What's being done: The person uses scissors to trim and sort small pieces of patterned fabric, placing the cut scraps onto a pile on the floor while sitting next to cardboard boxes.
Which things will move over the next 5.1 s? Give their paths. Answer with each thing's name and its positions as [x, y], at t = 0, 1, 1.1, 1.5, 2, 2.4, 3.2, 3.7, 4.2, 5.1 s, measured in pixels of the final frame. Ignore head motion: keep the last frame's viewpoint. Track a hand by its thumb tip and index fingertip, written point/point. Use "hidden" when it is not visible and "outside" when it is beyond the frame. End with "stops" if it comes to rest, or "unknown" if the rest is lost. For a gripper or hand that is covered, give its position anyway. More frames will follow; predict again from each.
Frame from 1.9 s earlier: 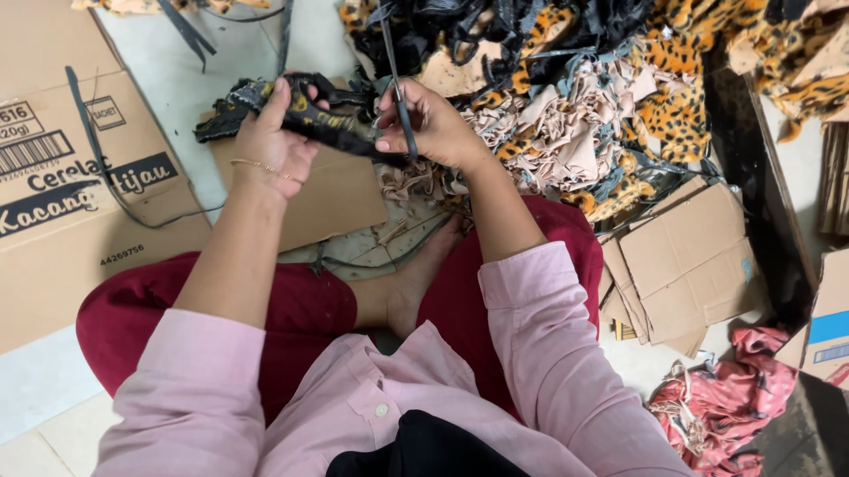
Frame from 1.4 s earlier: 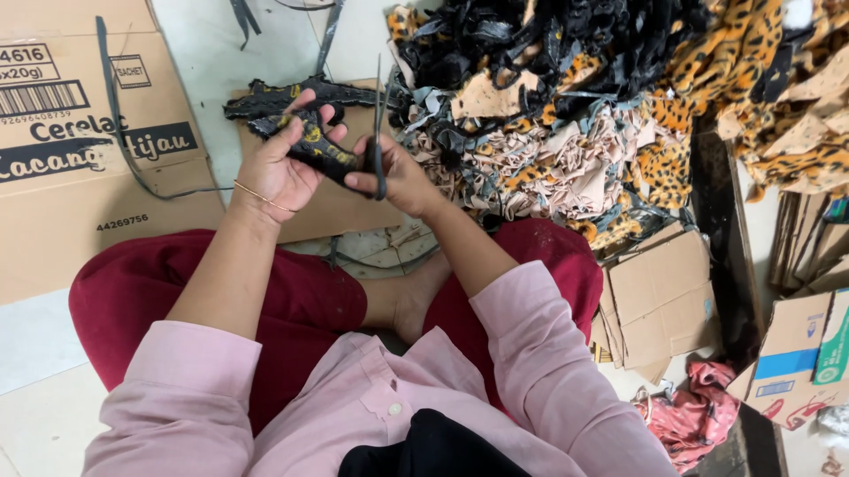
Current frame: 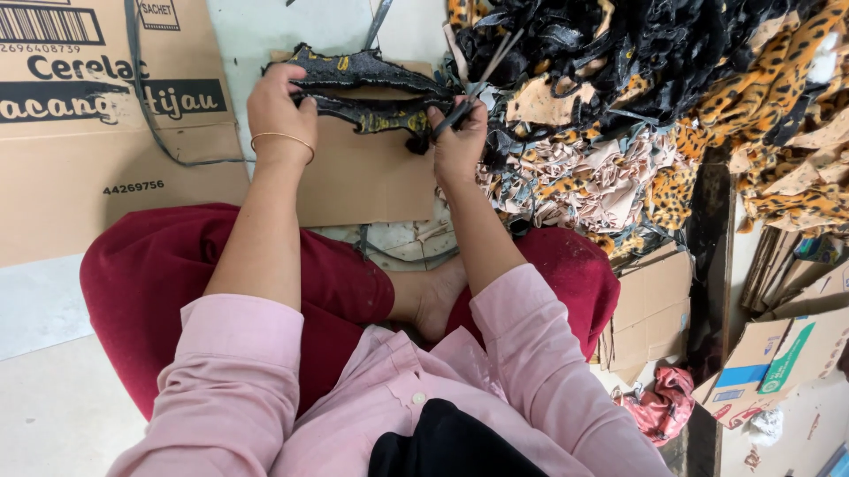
dark-handled scissors: [475, 90] [388, 116] [388, 117] [382, 103] [370, 103] [358, 93] [350, 84] [361, 78] [353, 85] [411, 75]
black fabric strip with yellow pattern: [369, 115] [362, 107] [362, 107] [361, 105] [357, 100] [350, 97] [347, 94] [355, 96] [357, 102] [375, 107]
left hand: [306, 97]/[304, 74] [345, 129]/[354, 123] [344, 133]/[354, 126] [345, 139]/[359, 112] [348, 137]/[365, 111] [348, 138]/[359, 116] [349, 134]/[356, 102] [349, 115]/[336, 65] [339, 108]/[344, 95] [357, 114]/[379, 104]
right hand: [433, 108]/[456, 105] [399, 126]/[404, 111] [399, 124]/[403, 109] [404, 109]/[398, 98] [404, 122]/[383, 94] [387, 96]/[375, 78] [385, 98]/[368, 70] [395, 101]/[379, 67] [396, 106]/[370, 77] [423, 98]/[419, 80]

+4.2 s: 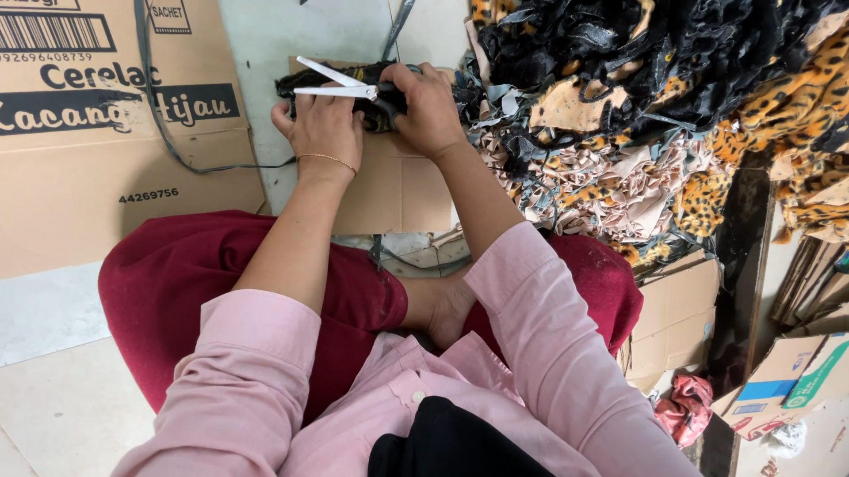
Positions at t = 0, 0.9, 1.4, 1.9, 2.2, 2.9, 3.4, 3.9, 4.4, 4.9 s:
dark-handled scissors: [366, 91] [427, 83] [462, 87] [438, 117] [437, 122] [409, 137] [528, 91] [605, 79] [678, 96] [764, 133]
black fabric strip with yellow pattern: [369, 111] [387, 116] [388, 117] [383, 111] [383, 108] [380, 115] [398, 118] [379, 109] stops
left hand: [351, 115]/[357, 101] [370, 121]/[392, 111] [375, 132]/[400, 120] [383, 143]/[396, 122] [376, 142]/[395, 118] [381, 145]/[390, 133] [392, 134]/[404, 122] [624, 96]/[628, 67] [689, 99]/[711, 81] [654, 120]/[675, 125]
right hand: [410, 113]/[384, 83] [439, 106]/[434, 89] [469, 122]/[468, 108] [445, 154]/[456, 128] [430, 150]/[441, 140] [431, 160]/[422, 140] [496, 125]/[522, 114] [566, 145]/[591, 90] [622, 152]/[621, 114] [738, 130]/[746, 125]

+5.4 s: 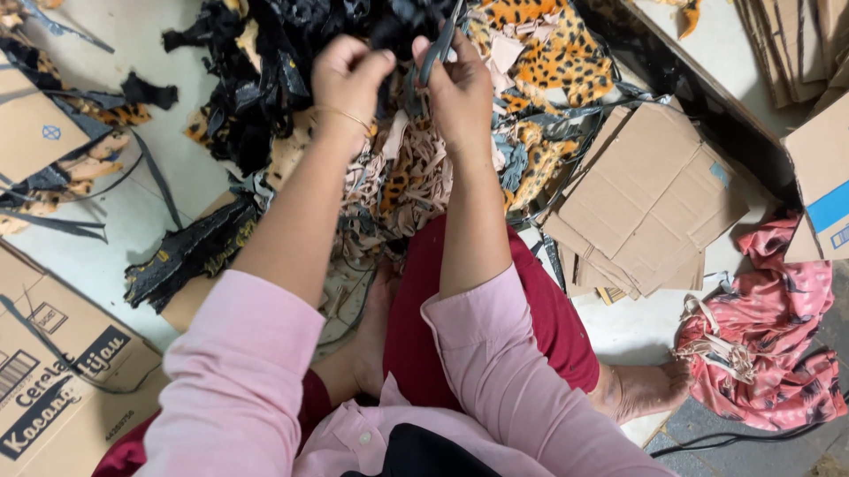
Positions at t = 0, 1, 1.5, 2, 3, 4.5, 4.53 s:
dark-handled scissors: [444, 36] [365, 109] [361, 111] [396, 63] [449, 69] [412, 63] [410, 61]
black furry fabric piece with grey backing: [398, 33] [296, 179] [329, 131] [338, 130] [334, 151] [347, 137] [346, 138]
left hand: [391, 55]/[381, 64] [276, 197]/[287, 207] [330, 90]/[303, 57] [315, 116]/[329, 119] [287, 148]/[292, 145] [333, 153]/[341, 148] [332, 154]/[341, 145]
right hand: [417, 47]/[436, 19] [353, 111]/[343, 105] [339, 151]/[347, 140] [364, 76]/[372, 65] [439, 55]/[460, 44] [347, 98]/[377, 80] [351, 96]/[379, 78]

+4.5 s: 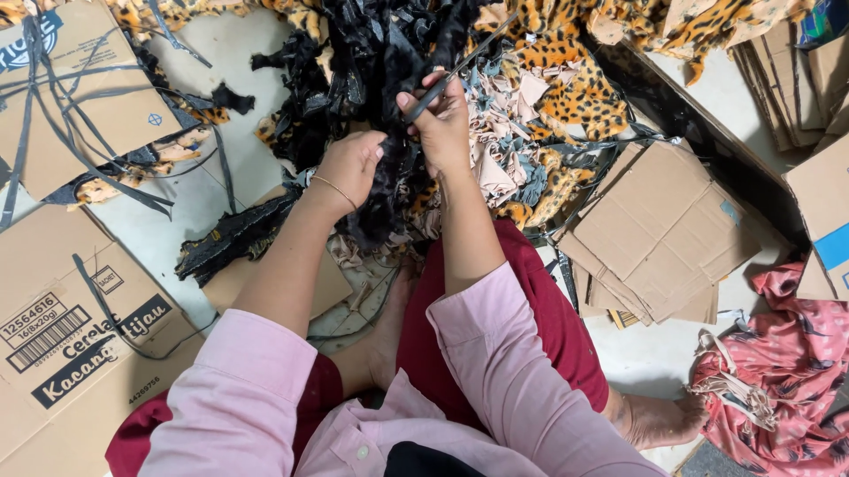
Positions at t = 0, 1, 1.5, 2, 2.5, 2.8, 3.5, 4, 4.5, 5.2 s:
dark-handled scissors: [454, 72] [414, 95] [436, 79] [417, 90] [423, 86] [423, 78] [380, 130] [380, 135] [382, 139] [412, 100]
black furry fabric piece with grey backing: [393, 133] [364, 112] [363, 124] [359, 147] [368, 135] [354, 110] [348, 144] [353, 160] [357, 162] [355, 136]
left hand: [379, 146]/[386, 141] [332, 100]/[343, 109] [345, 142]/[344, 126] [365, 154]/[363, 147] [387, 161]/[373, 136] [338, 122]/[350, 115] [334, 157]/[349, 112] [331, 166]/[371, 137] [328, 174]/[372, 148] [338, 148]/[355, 101]
right hand: [402, 96]/[426, 84] [379, 122]/[401, 100] [385, 116]/[401, 96] [379, 114]/[390, 74] [377, 118]/[397, 85] [385, 116]/[389, 90] [376, 162]/[365, 142] [372, 169]/[369, 146] [383, 180]/[386, 161] [390, 134]/[390, 123]

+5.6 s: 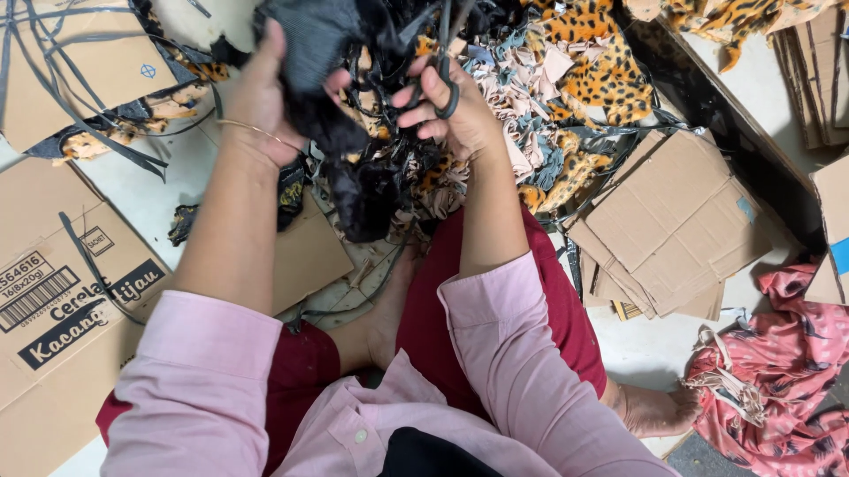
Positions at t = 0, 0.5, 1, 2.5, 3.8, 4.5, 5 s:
dark-handled scissors: [443, 53] [455, 75] [378, 112] [358, 98] [457, 57] [377, 137] [383, 131]
black furry fabric piece with grey backing: [318, 60] [337, 115] [323, 115] [328, 85] [358, 91] [350, 79] [351, 94]
left hand: [273, 24]/[318, 29] [322, 109]/[309, 92] [318, 115]/[337, 99] [345, 82]/[326, 74] [339, 88]/[309, 98] [333, 76]/[327, 72] [346, 116]/[335, 99]
right hand: [419, 78]/[413, 72] [424, 105]/[440, 106] [374, 132]/[364, 137] [342, 133]/[353, 126] [415, 89]/[444, 70] [394, 174]/[378, 173] [386, 156]/[376, 160]

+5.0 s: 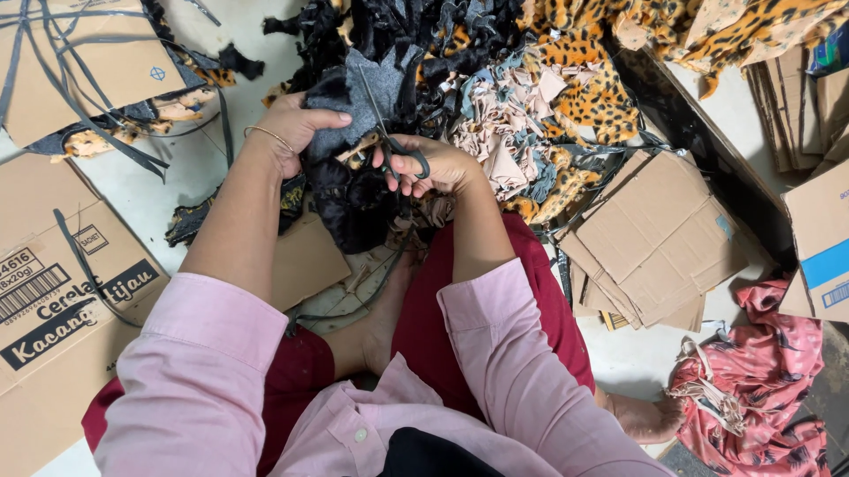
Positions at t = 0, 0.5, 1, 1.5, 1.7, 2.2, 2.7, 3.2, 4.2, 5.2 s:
dark-handled scissors: [386, 136] [375, 139] [371, 138] [374, 140] [369, 135] [369, 137] [368, 135] [367, 137] [395, 107] [422, 115]
black furry fabric piece with grey backing: [356, 101] [357, 105] [354, 104] [359, 106] [360, 106] [358, 107] [361, 109] [359, 117] [360, 118] [349, 132]
left hand: [351, 121]/[340, 106] [331, 131]/[323, 120] [351, 127]/[341, 119] [337, 133]/[329, 124] [356, 137]/[349, 128] [351, 120]/[347, 123] [363, 132]/[360, 133] [349, 128]/[347, 136] [362, 115]/[359, 123] [349, 142]/[335, 117]
right hand: [390, 160]/[377, 165] [374, 175]/[379, 168] [368, 176]/[377, 167] [367, 180]/[375, 169] [364, 170]/[376, 165] [366, 176]/[375, 165] [362, 170]/[367, 161] [361, 174]/[365, 164] [369, 140]/[377, 129] [402, 160]/[416, 146]

